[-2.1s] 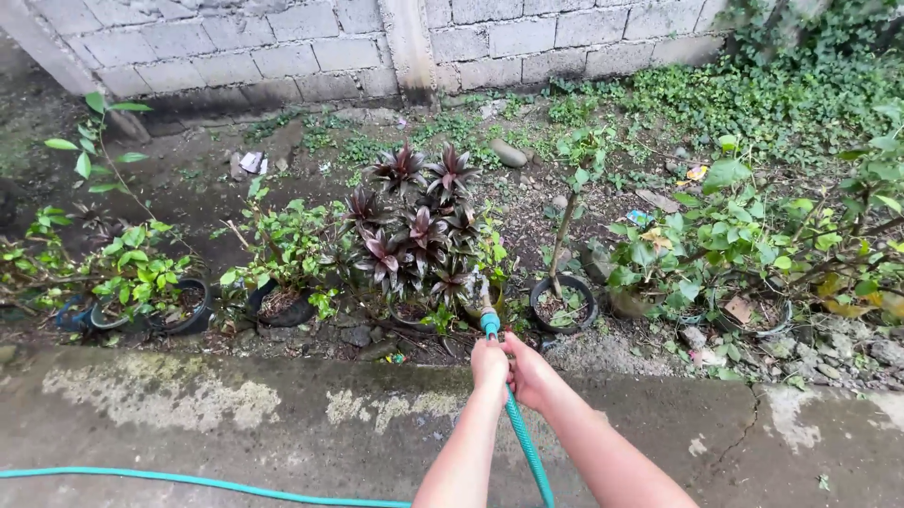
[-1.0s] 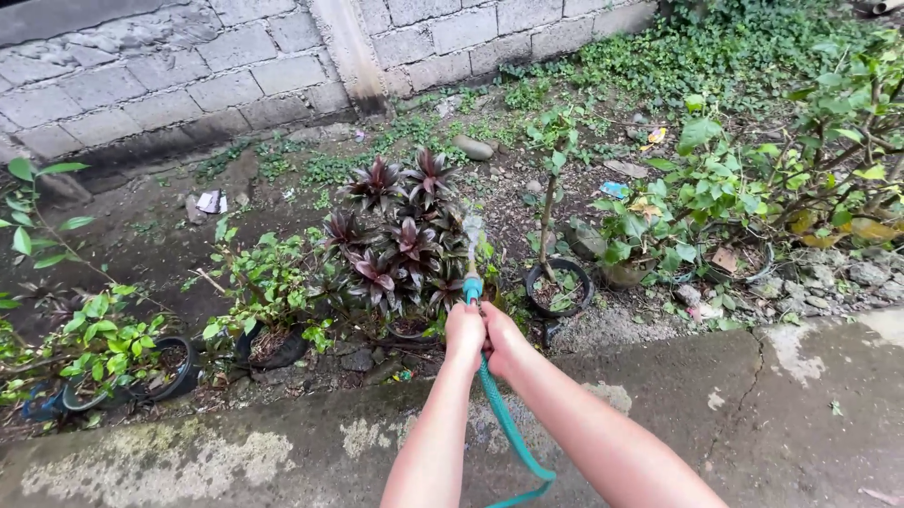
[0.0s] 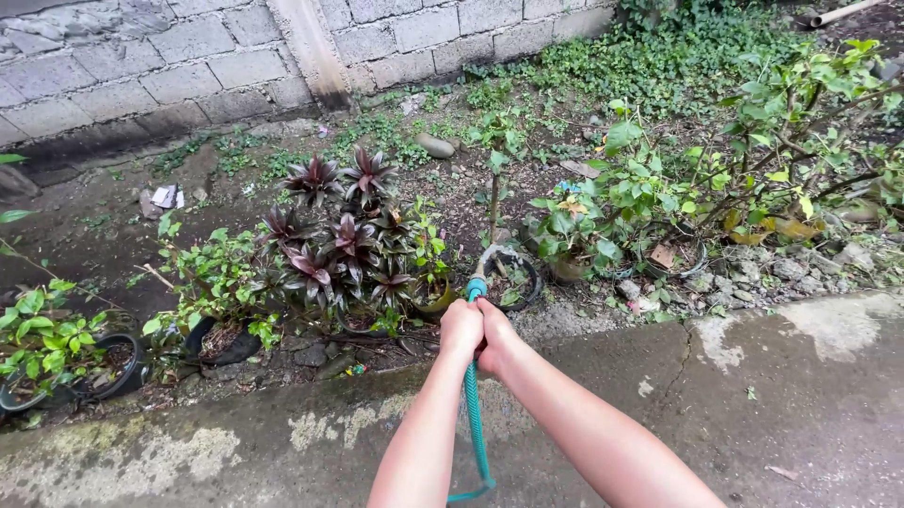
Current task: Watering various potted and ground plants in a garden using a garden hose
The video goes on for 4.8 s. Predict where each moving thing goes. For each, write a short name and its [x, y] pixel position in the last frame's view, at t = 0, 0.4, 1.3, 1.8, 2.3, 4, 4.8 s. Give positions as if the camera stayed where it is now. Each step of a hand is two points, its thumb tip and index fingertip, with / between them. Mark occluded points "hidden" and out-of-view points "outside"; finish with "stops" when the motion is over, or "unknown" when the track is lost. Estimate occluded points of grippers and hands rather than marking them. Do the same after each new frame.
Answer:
teal garden hose with nozzle: [472, 395] [508, 401] [514, 395] [510, 393] [528, 396] [525, 399] [496, 403]
left hand: [474, 304]/[476, 315] [509, 317]/[511, 329] [519, 308]/[519, 322] [519, 309]/[519, 323] [530, 309]/[530, 323] [536, 311]/[540, 325] [508, 320]/[513, 332]
right hand: [471, 304]/[463, 325] [499, 311]/[493, 334] [509, 303]/[503, 327] [506, 295]/[500, 320] [515, 299]/[513, 322] [519, 302]/[516, 326] [483, 301]/[480, 326]

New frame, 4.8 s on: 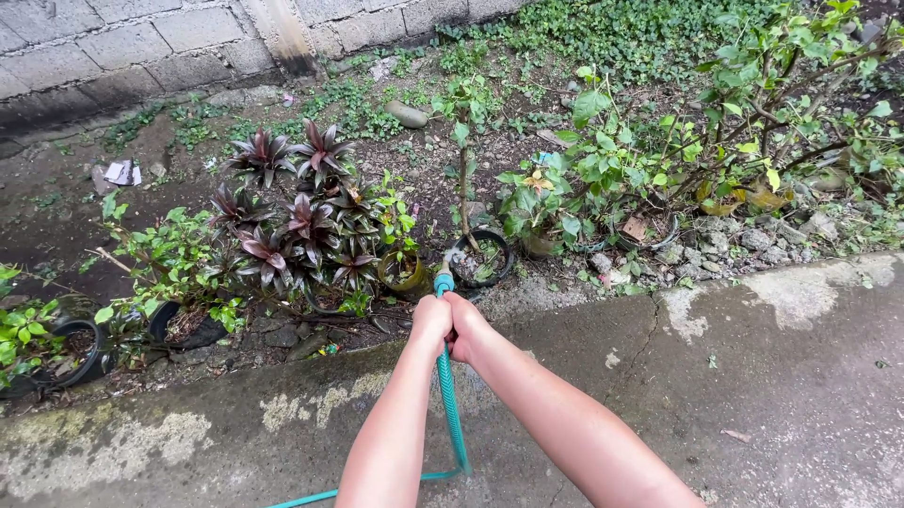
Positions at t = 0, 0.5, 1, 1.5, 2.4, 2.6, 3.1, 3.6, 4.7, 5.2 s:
teal garden hose with nozzle: [448, 388] [460, 377] [450, 332] [464, 362] [499, 329] [538, 331] [720, 306] [755, 302] [794, 297] [821, 305]
left hand: [458, 306]/[465, 316] [467, 294]/[474, 305] [461, 251]/[469, 265] [494, 270]/[501, 283] [528, 233]/[521, 256] [538, 237]/[544, 249] [627, 243]/[627, 242] [684, 240]/[694, 236] [726, 226]/[733, 230] [763, 233]/[771, 239]
right hand: [438, 284]/[435, 309] [444, 265]/[441, 290] [442, 205]/[437, 231] [476, 252]/[464, 267] [469, 418]/[466, 408] [539, 421]/[539, 424] [814, 372]/[793, 362] [826, 337]/[805, 371] [743, 240]/[746, 256] [765, 243]/[764, 260]

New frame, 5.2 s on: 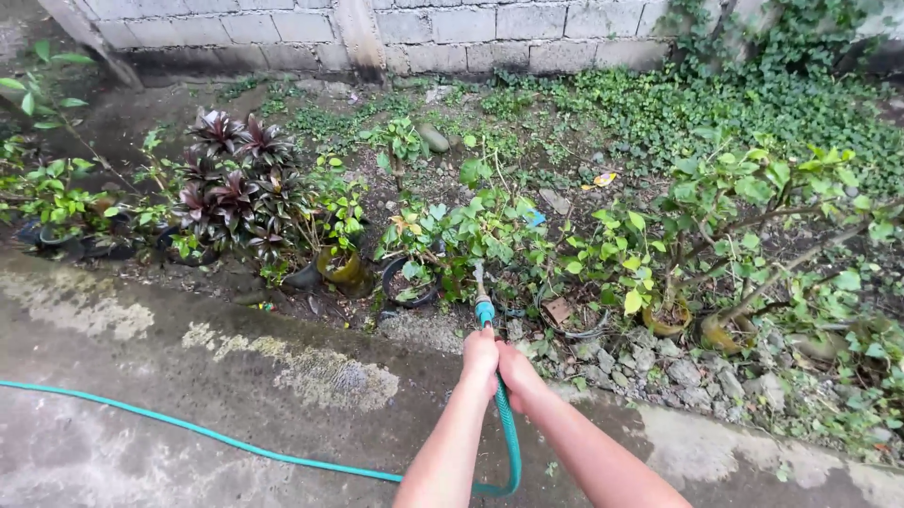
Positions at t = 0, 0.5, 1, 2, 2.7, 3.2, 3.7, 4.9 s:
teal garden hose with nozzle: [507, 421] [488, 402] [475, 395] [559, 368] [773, 322] [658, 408] [624, 428] [626, 428]
left hand: [488, 330]/[500, 340] [466, 312]/[477, 324] [458, 305]/[469, 318] [510, 284]/[520, 294] [675, 263]/[687, 263] [610, 326]/[621, 331] [573, 337]/[586, 346] [583, 333]/[593, 344]
right hand: [494, 342]/[484, 357] [476, 323]/[464, 338] [470, 319]/[459, 338] [588, 444]/[587, 449] [876, 371]/[864, 411] [691, 363]/[665, 378] [613, 331]/[598, 353] [614, 333]/[614, 357]

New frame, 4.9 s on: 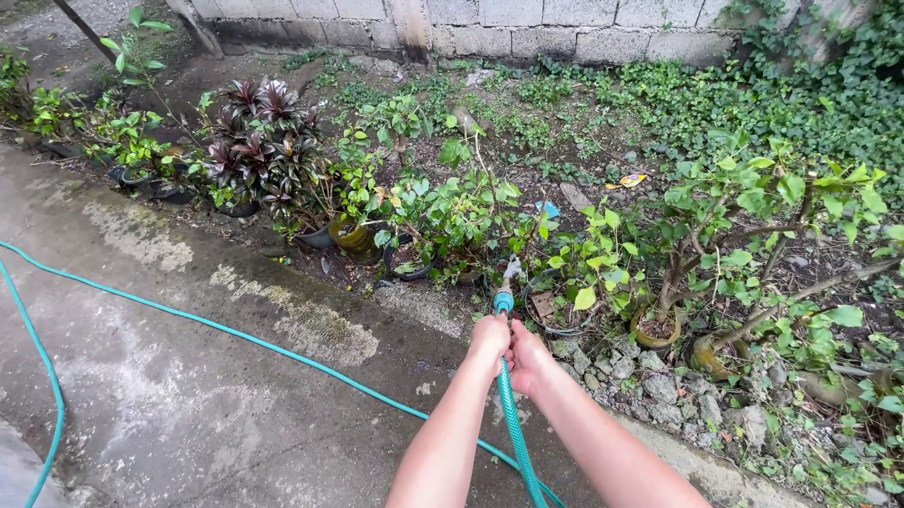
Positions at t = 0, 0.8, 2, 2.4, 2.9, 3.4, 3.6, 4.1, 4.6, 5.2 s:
teal garden hose with nozzle: [510, 409] [503, 413] [472, 401] [493, 422] [529, 454] [563, 439] [572, 436] [568, 437] [557, 453] [562, 475]
left hand: [502, 317]/[511, 330] [495, 318]/[505, 329] [478, 302]/[485, 316] [491, 320]/[498, 332] [540, 335]/[543, 348] [573, 327]/[575, 341] [583, 323]/[583, 338] [577, 324]/[576, 339] [568, 334]/[566, 348] [574, 351]/[571, 364]
right hand: [510, 317]/[501, 339] [503, 324]/[498, 346] [484, 305]/[470, 326] [501, 323]/[492, 351] [565, 349]/[550, 376] [603, 340]/[585, 368] [614, 337]/[596, 364] [605, 333]/[587, 363] [599, 350]/[583, 379] [599, 370]/[585, 399]

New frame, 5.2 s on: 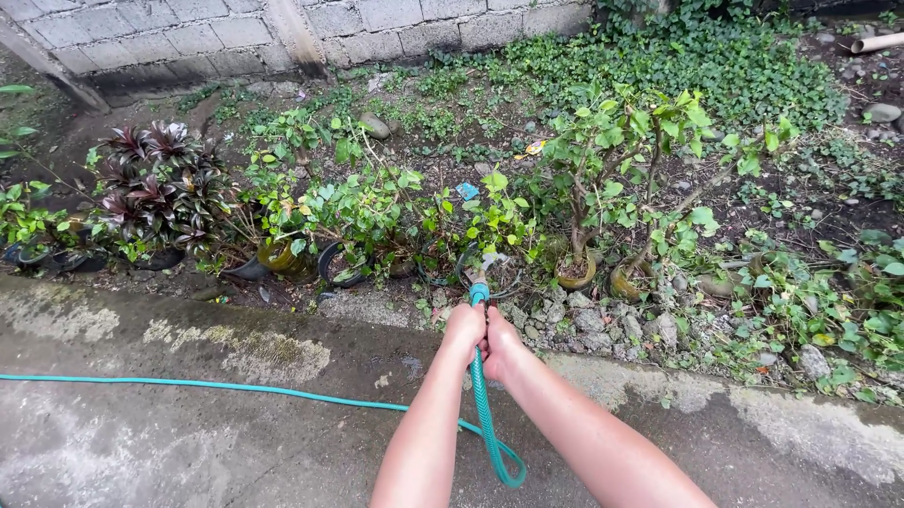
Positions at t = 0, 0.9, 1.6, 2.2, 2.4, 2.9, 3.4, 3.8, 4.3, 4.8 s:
teal garden hose with nozzle: [482, 402] [465, 406] [494, 385] [499, 315] [498, 296] [503, 299] [514, 301] [516, 350] [517, 360] [517, 360]
left hand: [474, 298]/[477, 311] [451, 304]/[453, 317] [492, 280]/[491, 294] [507, 219]/[504, 236] [507, 198]/[503, 221] [511, 201]/[506, 225] [517, 204]/[520, 222] [542, 270]/[541, 290] [541, 276]/[541, 297] [542, 269]/[543, 288]
right hand: [492, 306]/[482, 331] [468, 311]/[459, 339] [511, 291]/[500, 313] [526, 311]/[495, 325] [524, 345]/[497, 354] [533, 345]/[505, 360] [533, 348]/[510, 367] [562, 284]/[535, 284] [545, 268]/[534, 281] [546, 263]/[535, 279]

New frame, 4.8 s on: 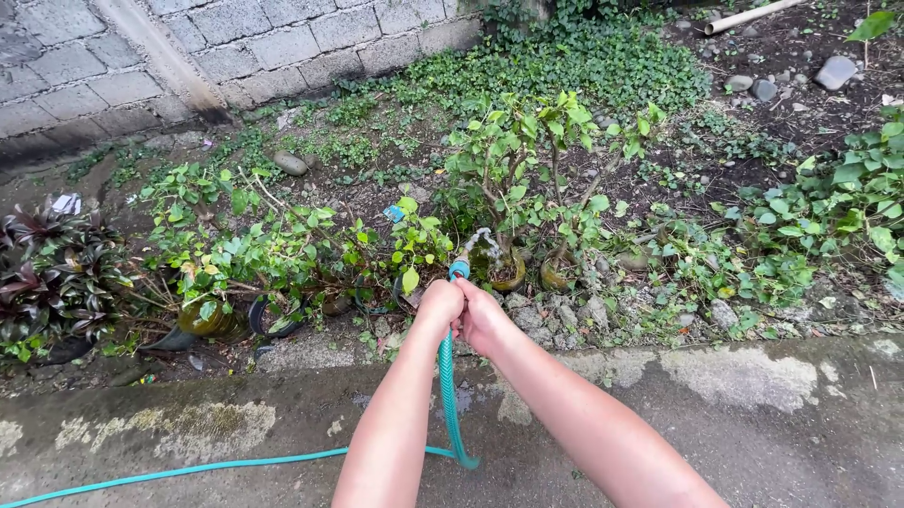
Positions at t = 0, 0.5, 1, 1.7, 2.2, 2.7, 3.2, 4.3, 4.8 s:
teal garden hose with nozzle: [446, 378] [449, 384] [470, 398] [451, 297] [419, 283] [420, 283] [433, 279] [425, 291] [432, 340]
left hand: [456, 283]/[461, 301] [458, 281]/[464, 297] [473, 292]/[480, 304] [459, 213]/[461, 226] [431, 204]/[435, 224] [441, 193]/[445, 212] [461, 177]/[464, 195] [439, 198]/[444, 213] [445, 254]/[450, 268]
right hand: [456, 277]/[448, 295] [461, 281]/[455, 299] [477, 295]/[470, 314] [458, 206]/[450, 222] [427, 186]/[421, 203] [432, 188]/[425, 209] [442, 190]/[433, 208] [430, 213]/[416, 227] [437, 265]/[420, 276]

